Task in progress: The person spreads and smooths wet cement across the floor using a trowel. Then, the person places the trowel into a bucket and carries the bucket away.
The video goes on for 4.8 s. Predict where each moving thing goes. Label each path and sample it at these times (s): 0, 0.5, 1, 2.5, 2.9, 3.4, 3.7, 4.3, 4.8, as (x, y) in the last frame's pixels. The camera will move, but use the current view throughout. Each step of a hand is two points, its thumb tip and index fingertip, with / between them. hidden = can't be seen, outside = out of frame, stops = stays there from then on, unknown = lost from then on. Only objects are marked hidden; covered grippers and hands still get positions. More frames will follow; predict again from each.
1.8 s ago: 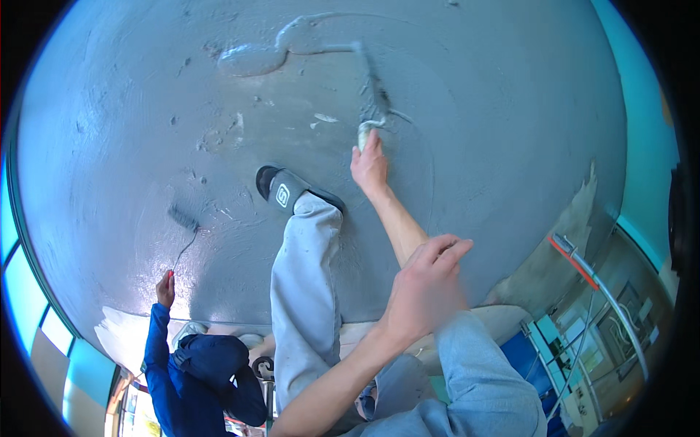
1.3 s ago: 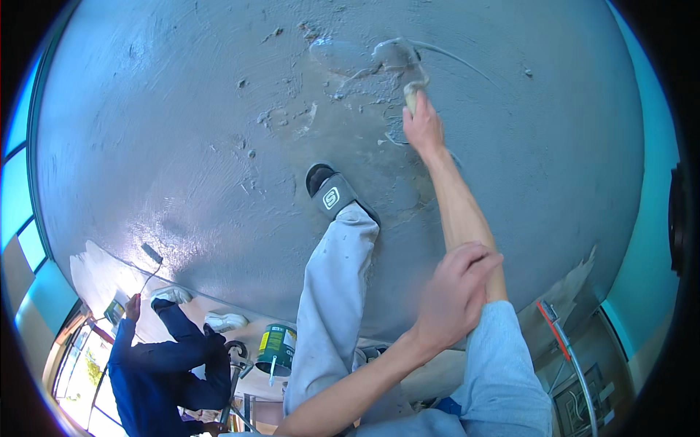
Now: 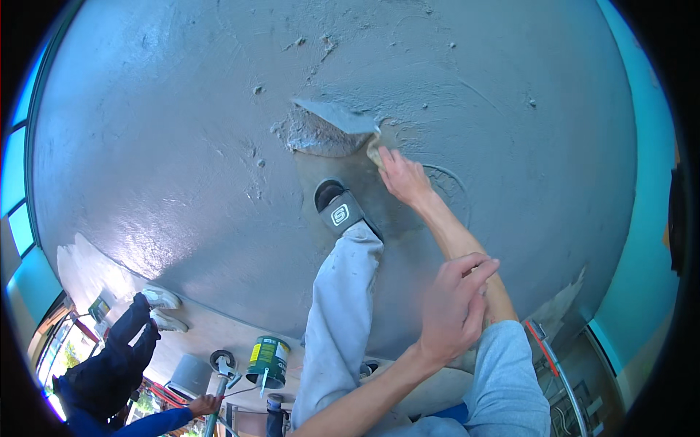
pointed steel trowel with pale handle: (350, 125) (303, 131) (279, 189) (429, 323) (452, 323) (469, 261) (481, 253) (481, 262) (483, 421)
left hand: (473, 286)/(494, 261) (436, 259)/(440, 232) (442, 244)/(447, 215) (455, 265)/(463, 245) (380, 320)/(392, 300) (236, 369)/(236, 351) (239, 369)/(239, 354) (226, 366)/(226, 349) (212, 430)/(206, 422)
right hand: (384, 169)/(387, 147) (349, 152)/(346, 139) (302, 216)/(309, 206) (410, 328)/(403, 326) (411, 352)/(426, 347) (440, 280)/(450, 276) (452, 272)/(460, 271) (440, 298)/(448, 293) (448, 435)/(457, 428)

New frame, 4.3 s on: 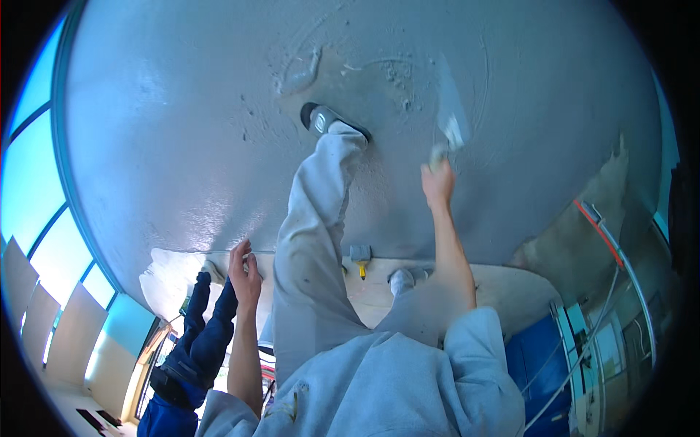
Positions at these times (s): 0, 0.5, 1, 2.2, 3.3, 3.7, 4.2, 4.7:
pointed steel trowel with pale handle: (450, 122) (532, 309) (516, 275) (533, 330) (583, 293) (571, 317) (490, 360) outside
left hand: (246, 262)/(243, 247) (275, 361)/(270, 354) (315, 361)/(308, 355) (368, 380)/(386, 358) outside outside outside (135, 385)/(127, 381)
right hand: (424, 168)/(433, 162) (497, 330)/(508, 322) (492, 306)/(505, 292) (490, 353)/(503, 339) (552, 303)/(563, 293) (545, 310)/(554, 302) (459, 357)/(470, 348) outside

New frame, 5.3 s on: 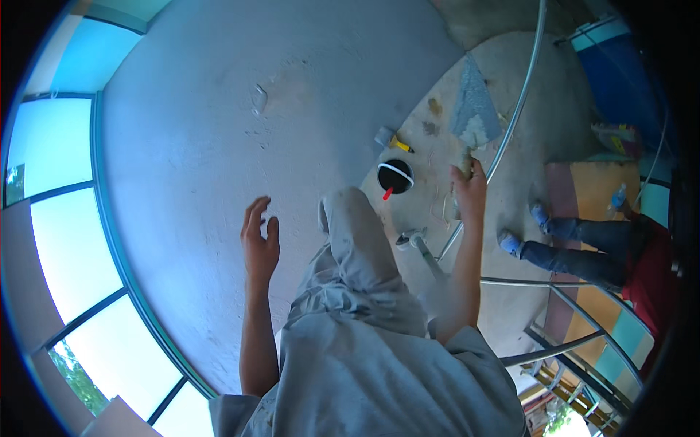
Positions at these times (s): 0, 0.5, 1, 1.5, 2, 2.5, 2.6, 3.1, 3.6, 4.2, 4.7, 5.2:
pointed steel trowel with pale handle: (474, 122) (448, 197) (454, 204) (448, 189) (442, 172) (363, 129) (343, 132) (320, 109) (279, 118) (255, 98) (297, 71) (362, 51)
green paint can with red-handled tool: (395, 177) (389, 171) (405, 192) (407, 180) (410, 162) (410, 162) (410, 162) hidden hidden hidden hidden hidden
left hand: (276, 220)/(273, 203) (395, 173)/(398, 167) (409, 199)/(406, 199) (442, 227)/(440, 225) (421, 211)/(426, 212) (360, 162)/(358, 164) (345, 161)/(343, 163) (324, 133)/(328, 134) (288, 163)/(277, 159) (359, 253)/(353, 256) (344, 240)/(337, 242) (340, 238)/(335, 239)
right hand: (455, 167)/(464, 160) (422, 235)/(435, 230) (421, 241)/(435, 236) (418, 230)/(431, 223) (421, 206)/(427, 203) (396, 162)/(403, 152) (425, 154)/(431, 146) (344, 127)/(346, 124) (289, 130)/(290, 132) (264, 105)/(263, 102) (311, 72)/(309, 69) (370, 60)/(375, 61)

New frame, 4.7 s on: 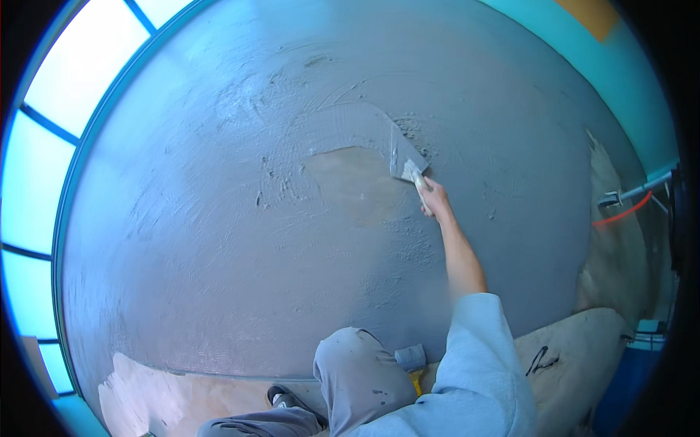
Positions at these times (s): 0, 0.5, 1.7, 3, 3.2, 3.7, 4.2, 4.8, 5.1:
pointed steel trowel with pale handle: (408, 164) (503, 226) (336, 134) (361, 146) (409, 154) (514, 277) (465, 201) (490, 266) (401, 205)
left hand: outside/(225, 428) (229, 434)/(224, 424) outside outside outside outside outside outside outside
right hand: (424, 186)/(424, 177) (500, 249)/(501, 252) (361, 133)/(368, 132) (359, 171)/(362, 157) (405, 184)/(410, 166) (486, 307)/(501, 304) (431, 224)/(455, 217) (447, 277)/(473, 273) (383, 248)/(404, 227)

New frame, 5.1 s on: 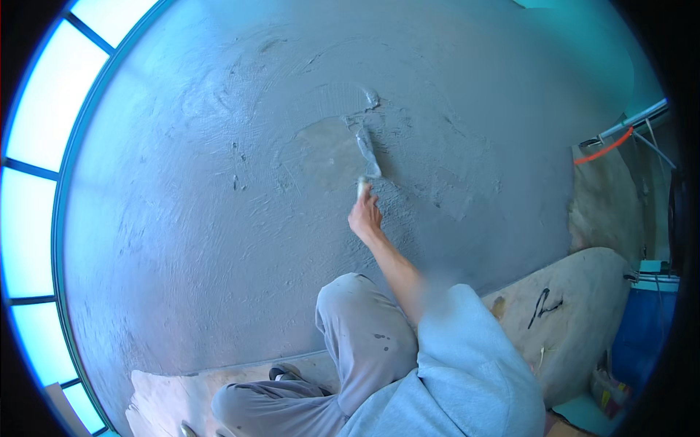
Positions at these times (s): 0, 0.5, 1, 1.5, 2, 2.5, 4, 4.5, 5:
pointed steel trowel with pale handle: (369, 164) (389, 102) (364, 178) (315, 202) (325, 210) (329, 141) (248, 177) (413, 150) (312, 194)
right hand: (358, 209)/(375, 185) (390, 136)/(397, 120) (388, 223)/(389, 197) (335, 246)/(335, 218) (357, 225)/(356, 208) (348, 154)/(351, 146) (264, 186)/(268, 176) (409, 167)/(418, 170) (333, 207)/(342, 204)

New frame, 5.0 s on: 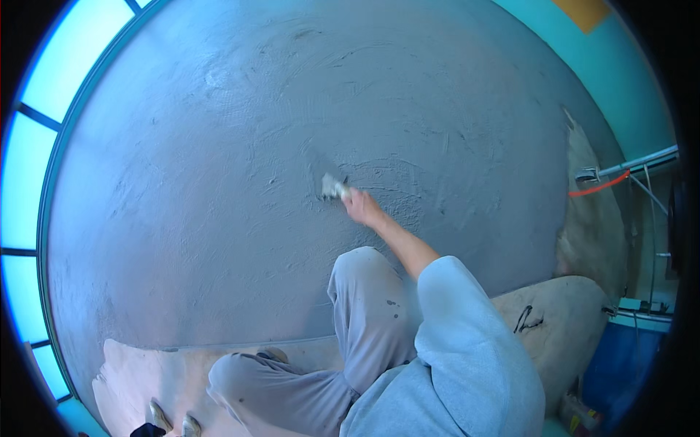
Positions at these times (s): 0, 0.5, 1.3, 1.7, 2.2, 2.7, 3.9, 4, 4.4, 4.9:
pointed steel trowel with pale handle: (328, 182) (416, 170) (287, 228) (349, 144) (489, 222) (315, 263) (309, 264) (317, 245) (394, 191) (382, 205)
left hand: outside outside outside outside outside outside (209, 423)/(211, 417) (204, 419)/(205, 413) (177, 334)/(178, 321) (364, 277)/(353, 260)
right hand: (347, 198)/(354, 197) (426, 194)/(432, 185) (312, 229)/(316, 223) (367, 153)/(370, 147) (485, 238)/(486, 242) (343, 279)/(344, 270) (361, 290)/(360, 274) (356, 282)/(355, 264) (399, 243)/(405, 233) (364, 249)/(356, 248)

